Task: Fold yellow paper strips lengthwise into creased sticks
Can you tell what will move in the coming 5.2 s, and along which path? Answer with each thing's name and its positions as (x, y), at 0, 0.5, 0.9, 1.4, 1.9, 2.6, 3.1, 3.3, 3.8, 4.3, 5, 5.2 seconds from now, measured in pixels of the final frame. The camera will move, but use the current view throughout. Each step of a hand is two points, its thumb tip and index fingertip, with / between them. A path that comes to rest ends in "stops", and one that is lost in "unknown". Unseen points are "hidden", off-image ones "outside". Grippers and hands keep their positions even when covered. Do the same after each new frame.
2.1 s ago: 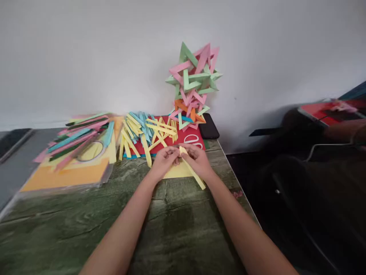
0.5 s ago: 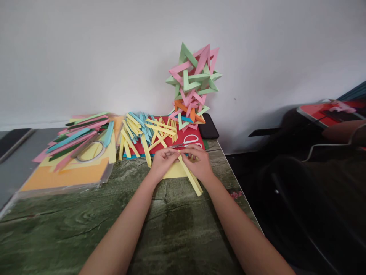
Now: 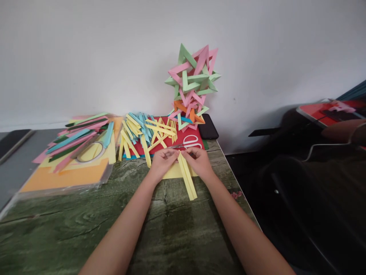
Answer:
folded yellow paper strip: (187, 176) (186, 177) (185, 176) (182, 178) (178, 179) (173, 180) (176, 178) (175, 178) (173, 179) (175, 169) (192, 144) (192, 146)
left hand: (181, 153)/(180, 154) (179, 152)/(180, 153) (183, 157)/(181, 155) (182, 155)/(181, 154) (180, 154)/(181, 155) (180, 153)/(180, 156) (181, 153)/(182, 155) (181, 153)/(183, 154) (182, 155)/(181, 155) (186, 160)/(184, 153) (179, 151)/(182, 147) (179, 151)/(182, 147)
right hand: (183, 153)/(183, 156) (182, 154)/(182, 157) (184, 152)/(184, 152) (186, 152)/(184, 154) (184, 155)/(181, 155) (184, 156)/(180, 156) (184, 153)/(183, 155) (184, 154)/(184, 156) (182, 155)/(182, 158) (189, 147)/(188, 151) (187, 154)/(183, 150) (183, 158)/(181, 157)

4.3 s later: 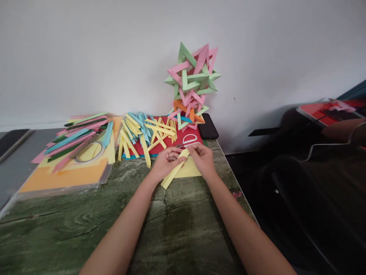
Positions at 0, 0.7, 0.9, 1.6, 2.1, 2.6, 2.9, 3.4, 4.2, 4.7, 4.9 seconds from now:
folded yellow paper strip: (175, 169) (192, 144) (192, 145) (191, 145) (190, 144) (190, 142) (190, 142) (194, 142) (188, 139) (191, 140) (193, 140)
left hand: (186, 160)/(184, 153) (179, 151)/(182, 147) (179, 151)/(182, 146) (179, 151)/(182, 146) (183, 156)/(183, 147) (181, 154)/(182, 146) (181, 153)/(181, 146) (181, 152)/(180, 145) (180, 151)/(180, 147) (180, 152)/(179, 147) (179, 150)/(179, 147)
right hand: (189, 147)/(188, 151) (187, 154)/(183, 149) (183, 158)/(181, 157) (182, 154)/(184, 155) (184, 153)/(185, 155) (184, 152)/(188, 153) (184, 152)/(188, 153) (183, 151)/(186, 152) (190, 147)/(189, 149) (182, 154)/(180, 153) (182, 154)/(179, 154)

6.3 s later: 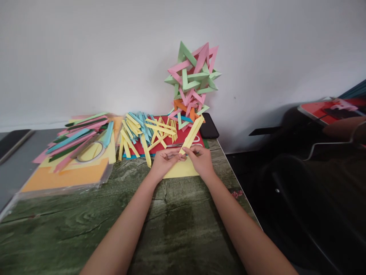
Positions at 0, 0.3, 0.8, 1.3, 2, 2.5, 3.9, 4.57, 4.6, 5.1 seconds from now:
folded yellow paper strip: (192, 134) (191, 134) (191, 135) (194, 171) (189, 171) (188, 172) (186, 174) stops
left hand: (184, 157)/(183, 149) (184, 157)/(183, 150) (184, 157)/(183, 150) (178, 153)/(180, 141) (181, 151)/(180, 152) (182, 152)/(180, 153) (181, 152)/(180, 153) (184, 156)/(183, 152) stops
right hand: (186, 150)/(187, 156) (184, 150)/(187, 156) (185, 148)/(186, 156) (182, 154)/(186, 157) (182, 153)/(182, 148) (183, 151)/(184, 152) (182, 153)/(182, 155) (184, 151)/(184, 153) stops

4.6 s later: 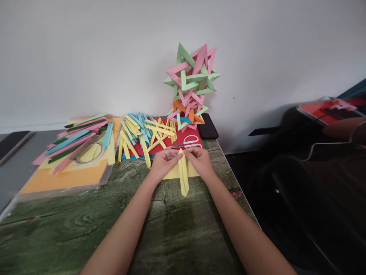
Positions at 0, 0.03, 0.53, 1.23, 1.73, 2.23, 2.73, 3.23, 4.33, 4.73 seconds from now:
folded yellow paper strip: (183, 173) (183, 173) (183, 175) (179, 177) (173, 178) (174, 177) (173, 177) (174, 175) (192, 144) (188, 147)
left hand: (183, 157)/(182, 153) (183, 157)/(182, 153) (183, 158)/(182, 154) (180, 154)/(180, 156) (179, 154)/(179, 156) (180, 153)/(180, 155) (181, 154)/(180, 155) (182, 157)/(181, 148) (181, 153)/(179, 149) (176, 150)/(177, 149)
right hand: (184, 152)/(183, 154) (184, 152)/(183, 153) (183, 152)/(183, 152) (184, 155)/(180, 154) (182, 156)/(178, 157) (183, 152)/(183, 154) (181, 155)/(182, 156) (183, 152)/(182, 154) (189, 146)/(186, 153) (180, 158)/(179, 153)

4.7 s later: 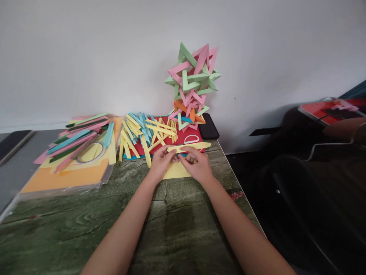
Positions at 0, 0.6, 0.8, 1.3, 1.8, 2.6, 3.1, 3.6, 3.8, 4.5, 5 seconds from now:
folded yellow paper strip: (189, 147) (187, 149) (186, 148) (184, 150) (184, 150) (180, 145) (177, 146) (176, 145) (176, 145) (179, 143) (137, 142)
left hand: (177, 150)/(178, 149) (182, 155)/(183, 147) (180, 152)/(181, 147) (178, 150)/(179, 147) (179, 151)/(178, 149) (171, 146)/(169, 143) (169, 144)/(172, 146) (166, 143)/(169, 144) (166, 143)/(170, 143) (165, 143)/(170, 140) (145, 137)/(147, 132)
right hand: (181, 157)/(180, 153) (185, 152)/(182, 151) (185, 151)/(183, 150) (185, 151)/(183, 150) (185, 152)/(182, 150) (189, 146)/(191, 146) (191, 145)/(190, 147) (193, 144)/(192, 145) (193, 144)/(190, 145) (199, 140)/(194, 147) (204, 140)/(194, 147)

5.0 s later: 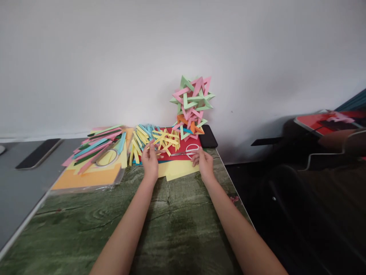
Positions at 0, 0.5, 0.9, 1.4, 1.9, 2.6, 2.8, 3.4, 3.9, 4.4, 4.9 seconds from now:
folded yellow paper strip: (146, 149) (141, 145) hidden hidden hidden hidden hidden hidden hidden hidden hidden
flat yellow paper strip: (182, 170) (182, 170) (187, 167) (186, 170) (185, 177) (184, 176) (183, 181) (181, 182) (183, 183) stops
left hand: (153, 145)/(155, 141) (157, 154)/(148, 141) (178, 175)/(176, 167) (176, 175)/(179, 172) (172, 174)/(180, 173) (174, 179)/(177, 173) (178, 182)/(180, 173) (182, 188)/(184, 174) (183, 187)/(187, 177) stops
right hand: (203, 148)/(194, 154) (202, 148)/(194, 155) (209, 149)/(200, 155) (196, 161)/(194, 154) (190, 182)/(183, 178) (184, 182)/(182, 182) (182, 186)/(180, 186) (183, 183)/(184, 184) stops

